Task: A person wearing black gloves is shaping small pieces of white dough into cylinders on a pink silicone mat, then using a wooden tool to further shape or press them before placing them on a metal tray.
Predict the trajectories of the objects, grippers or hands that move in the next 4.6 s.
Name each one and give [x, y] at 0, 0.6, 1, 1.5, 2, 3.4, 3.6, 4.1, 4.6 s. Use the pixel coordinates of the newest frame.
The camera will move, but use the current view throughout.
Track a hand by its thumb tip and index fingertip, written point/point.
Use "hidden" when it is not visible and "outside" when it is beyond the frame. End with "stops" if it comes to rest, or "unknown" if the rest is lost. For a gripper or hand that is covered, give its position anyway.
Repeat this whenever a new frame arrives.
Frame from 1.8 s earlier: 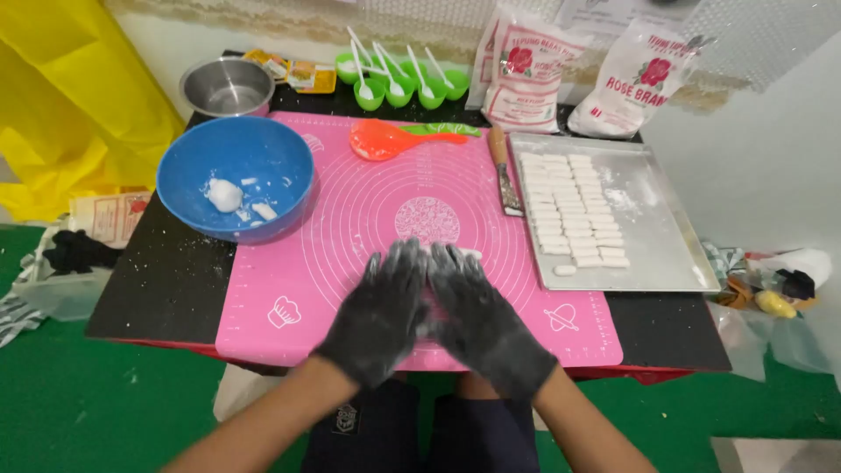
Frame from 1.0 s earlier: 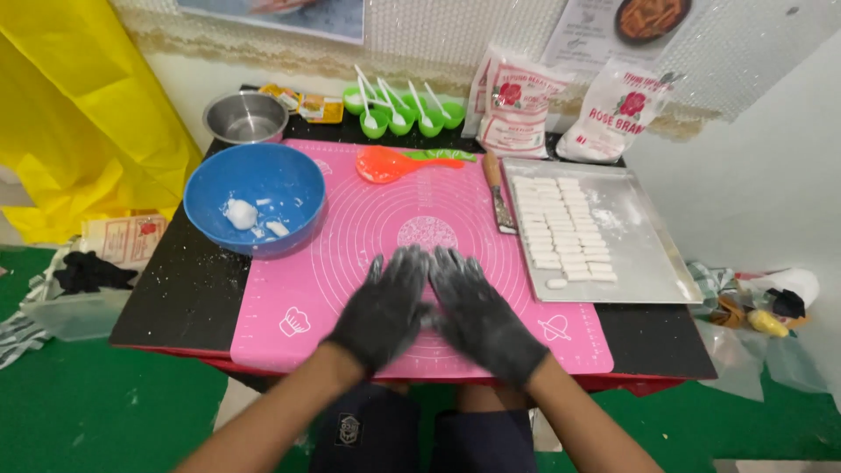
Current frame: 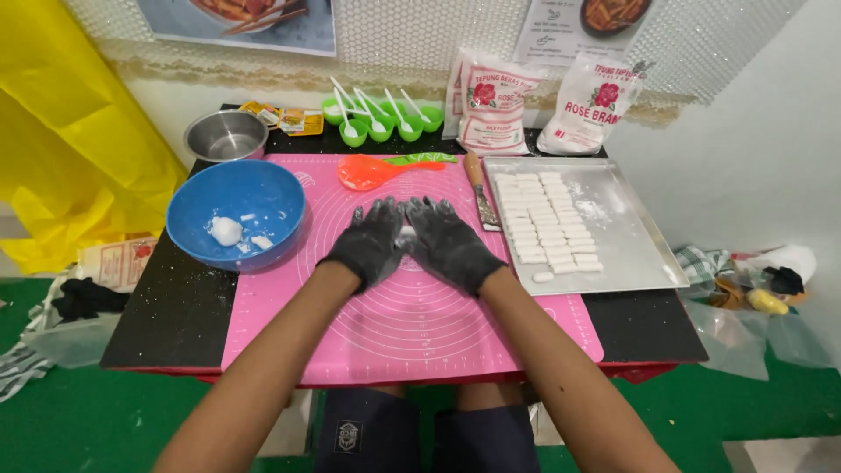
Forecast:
white dough rope: [406, 231] [414, 273] [406, 238] [416, 268] [415, 264] [410, 255] [416, 269] [412, 244] [413, 242]
left hand: [411, 240]/[402, 209] [411, 328]/[405, 276] [403, 269]/[402, 219] [422, 316]/[408, 265] [423, 321]/[410, 269] [421, 285]/[405, 240] [425, 338]/[407, 286] [406, 283]/[405, 232] [409, 272]/[405, 233]
right hand: [401, 246]/[404, 207] [409, 341]/[409, 280] [410, 269]/[407, 224] [402, 345]/[406, 280] [415, 343]/[413, 277] [410, 299]/[410, 243] [420, 366]/[416, 290] [415, 281]/[409, 236] [418, 291]/[406, 248]

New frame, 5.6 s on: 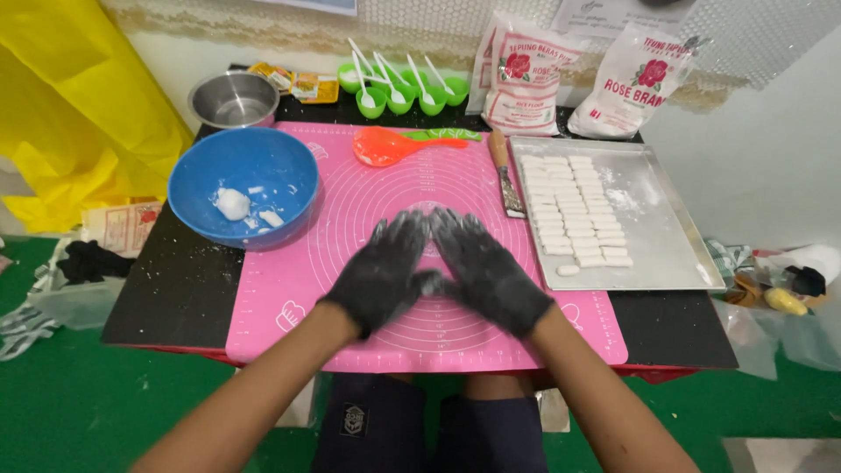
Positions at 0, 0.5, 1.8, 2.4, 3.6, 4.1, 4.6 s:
white dough rope: [430, 244] [429, 227] [432, 253] [437, 262] [425, 218] [436, 255] [428, 220]
left hand: [439, 273]/[429, 226] [427, 254]/[423, 213] [437, 310]/[424, 255] [440, 356]/[433, 297] [432, 245]/[419, 199] [439, 329]/[427, 272] [432, 251]/[421, 203]
right hand: [425, 288]/[429, 230] [439, 274]/[430, 231] [427, 337]/[433, 256] [435, 370]/[442, 288] [420, 275]/[426, 206] [434, 359]/[438, 274] [433, 268]/[427, 214]

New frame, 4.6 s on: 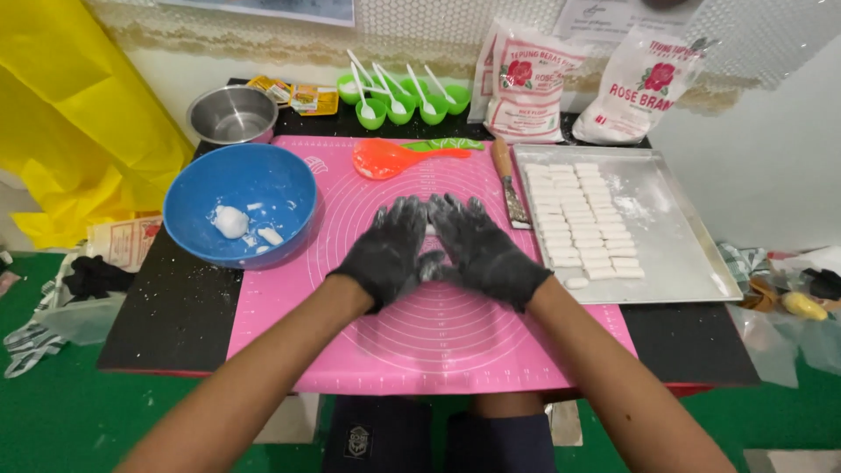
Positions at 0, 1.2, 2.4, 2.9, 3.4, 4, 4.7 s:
white dough rope: [431, 230] [439, 260] [436, 226] [439, 255] [436, 228] [434, 228] [438, 254]
left hand: [435, 262]/[423, 212] [449, 325]/[433, 269] [444, 249]/[425, 204] [457, 327]/[437, 260] [439, 255]/[427, 210] [439, 260]/[429, 211] [455, 311]/[435, 256]
right hand: [436, 278]/[430, 223] [437, 357]/[440, 269] [450, 252]/[437, 207] [440, 364]/[444, 262] [439, 275]/[434, 217] [435, 275]/[432, 215] [453, 327]/[440, 261]

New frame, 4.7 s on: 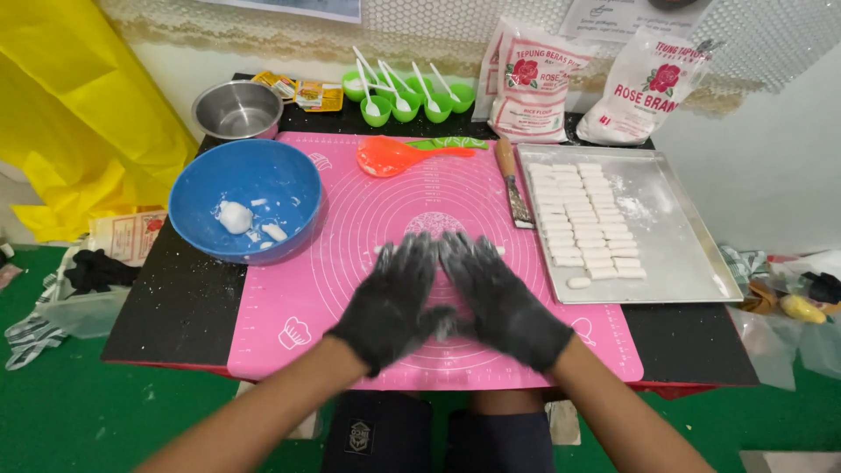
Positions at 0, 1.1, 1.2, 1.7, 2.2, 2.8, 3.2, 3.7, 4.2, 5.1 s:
white dough rope: [439, 250] [436, 220] [435, 222] [437, 248] [437, 253] [436, 226] [438, 252] [438, 232] [439, 251] [442, 253]
left hand: [456, 307]/[437, 252] [439, 252]/[427, 201] [442, 256]/[427, 204] [452, 298]/[433, 237] [452, 311]/[433, 245] [438, 257]/[429, 210] [454, 312]/[437, 247] [448, 277]/[434, 222] [453, 314]/[438, 253] [440, 339]/[433, 276]
right hand: [453, 323]/[441, 257] [432, 257]/[435, 201] [433, 262]/[433, 203] [441, 310]/[438, 244] [440, 324]/[441, 249] [437, 276]/[436, 213] [442, 333]/[443, 254] [437, 289]/[440, 224] [438, 337]/[444, 258] [470, 345]/[486, 266]

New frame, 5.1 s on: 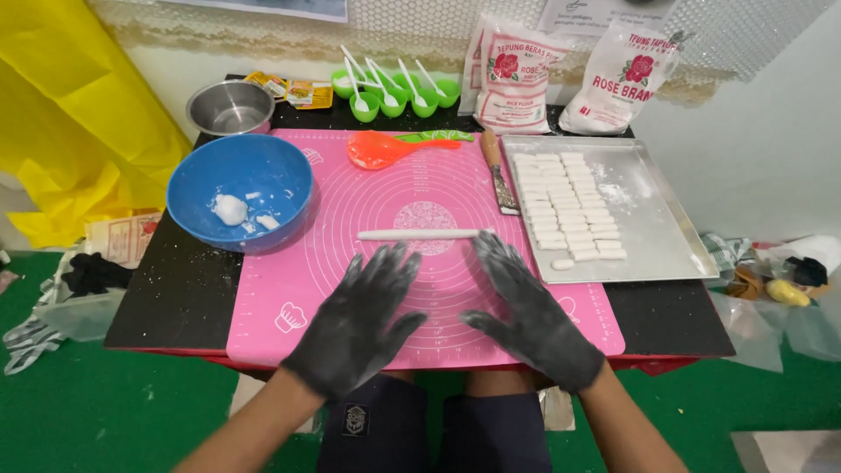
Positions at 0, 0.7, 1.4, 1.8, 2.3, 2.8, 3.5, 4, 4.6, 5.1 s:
white dough rope: [426, 235] [419, 229] [425, 234] [420, 215] [420, 216] [421, 233] [425, 229] [424, 228] [423, 219] [425, 227]
left hand: [427, 317]/[418, 257] [403, 266]/[387, 225] [411, 290]/[394, 242] [403, 249]/[392, 207] [403, 241]/[388, 202] [410, 275]/[395, 230] [425, 277]/[404, 231] [423, 273]/[407, 222] [422, 249]/[406, 204] [420, 218]/[416, 191]
right hand: [457, 324]/[470, 247] [405, 282]/[413, 231] [416, 318]/[417, 253] [409, 263]/[404, 214] [404, 264]/[403, 210] [412, 298]/[411, 241] [441, 284]/[444, 226] [432, 279]/[436, 223] [427, 259]/[432, 207] [480, 201]/[488, 164]

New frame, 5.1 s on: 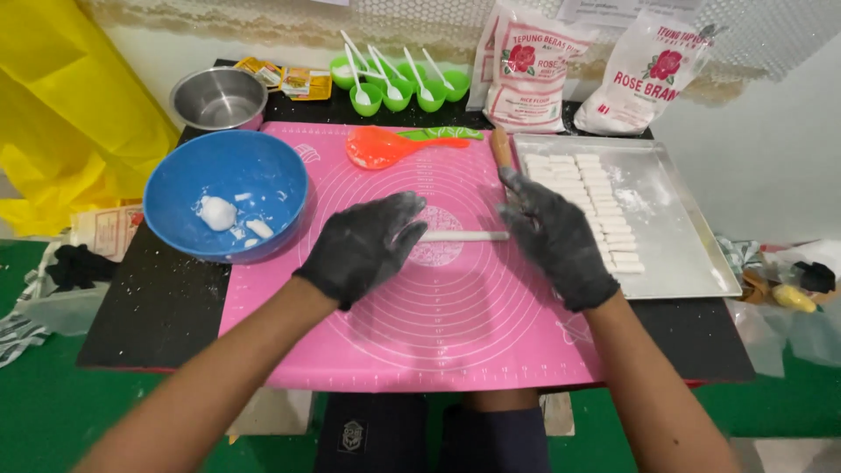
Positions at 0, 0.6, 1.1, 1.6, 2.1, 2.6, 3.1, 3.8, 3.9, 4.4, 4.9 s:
wooden-handled metal scraper: [506, 169] [504, 163] [502, 182] [504, 166] [532, 129] [549, 177] [540, 187] [542, 193] [542, 194] [541, 200] [537, 203]
left hand: [426, 227]/[423, 198] [460, 248]/[464, 227] [460, 246]/[461, 229] [462, 245]/[464, 229] [466, 256]/[470, 229] stops
right hand: [492, 210]/[502, 170] [496, 182]/[506, 170] [501, 183]/[510, 161] [506, 169]/[509, 153] [526, 140]/[540, 114] [525, 189]/[533, 170] [510, 203]/[516, 185] [508, 208]/[511, 194] [508, 211]/[511, 201] [514, 216]/[515, 208] [516, 212]/[517, 191]

